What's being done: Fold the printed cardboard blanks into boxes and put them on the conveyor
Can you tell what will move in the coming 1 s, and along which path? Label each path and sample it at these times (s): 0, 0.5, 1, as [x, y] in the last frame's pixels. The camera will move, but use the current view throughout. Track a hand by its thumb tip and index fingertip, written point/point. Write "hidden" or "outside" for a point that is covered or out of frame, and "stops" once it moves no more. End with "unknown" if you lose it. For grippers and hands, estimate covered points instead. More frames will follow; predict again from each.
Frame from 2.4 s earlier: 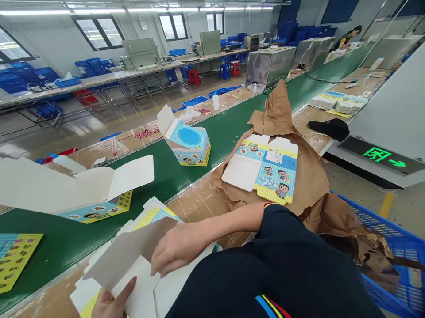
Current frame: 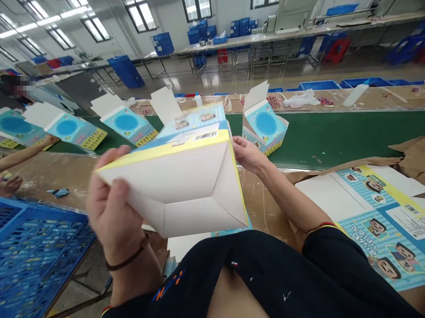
blue and yellow printed cardboard box: [183, 172] [296, 82] [333, 119]
right hand: [227, 144]/[226, 143] [319, 80]/[325, 80] [319, 124]/[316, 127]

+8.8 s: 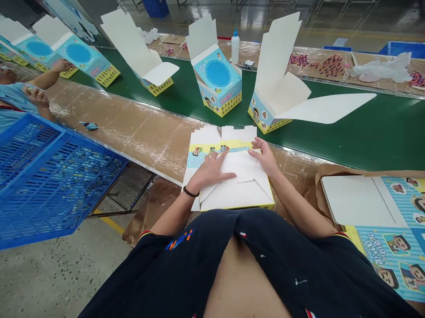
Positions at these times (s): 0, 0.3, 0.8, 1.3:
right hand: [244, 151]/[250, 138] [239, 178]/[240, 148] [240, 173]/[242, 150] [242, 237]/[245, 235]

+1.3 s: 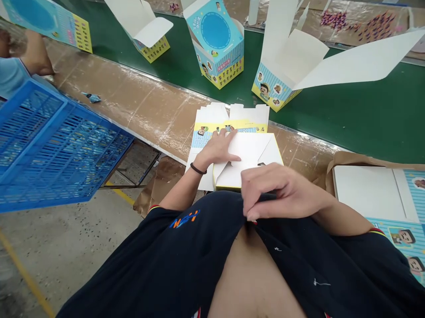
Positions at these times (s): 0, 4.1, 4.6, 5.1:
blue and yellow printed cardboard box: [246, 159] [363, 84] outside outside
blue and yellow printed cardboard box: hidden [204, 111] [228, 154] [228, 151]
left hand: [239, 161]/[236, 130] [259, 159]/[282, 158] [201, 138]/[197, 139] [203, 130]/[199, 131]
right hand: [250, 218]/[251, 216] [359, 80]/[372, 80] [254, 144]/[257, 145] [260, 132]/[262, 136]

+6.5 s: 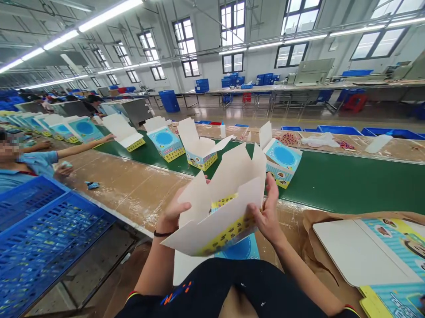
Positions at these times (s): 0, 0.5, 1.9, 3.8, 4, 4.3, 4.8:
blue and yellow printed cardboard box: [219, 208] [237, 228] [225, 227] [222, 211] [216, 209] [214, 214] [221, 224]
left hand: [192, 204]/[205, 179] [209, 217]/[220, 190] [210, 215]/[207, 221] [199, 188]/[197, 172] [196, 187]/[186, 170] [207, 201]/[185, 175] [210, 219]/[198, 202]
right hand: [252, 205]/[270, 178] [233, 229]/[239, 239] [239, 218]/[232, 225] unknown

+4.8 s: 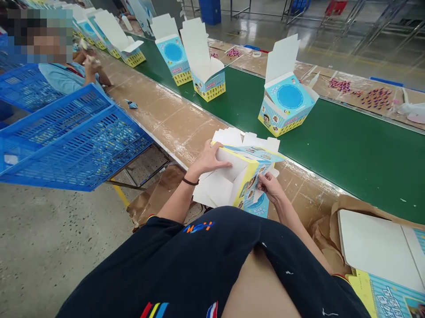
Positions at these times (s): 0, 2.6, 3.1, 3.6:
blue and yellow printed cardboard box: [240, 175] [240, 169] [240, 168] [251, 167]
left hand: [231, 167]/[222, 148] [221, 179]/[222, 177] unknown

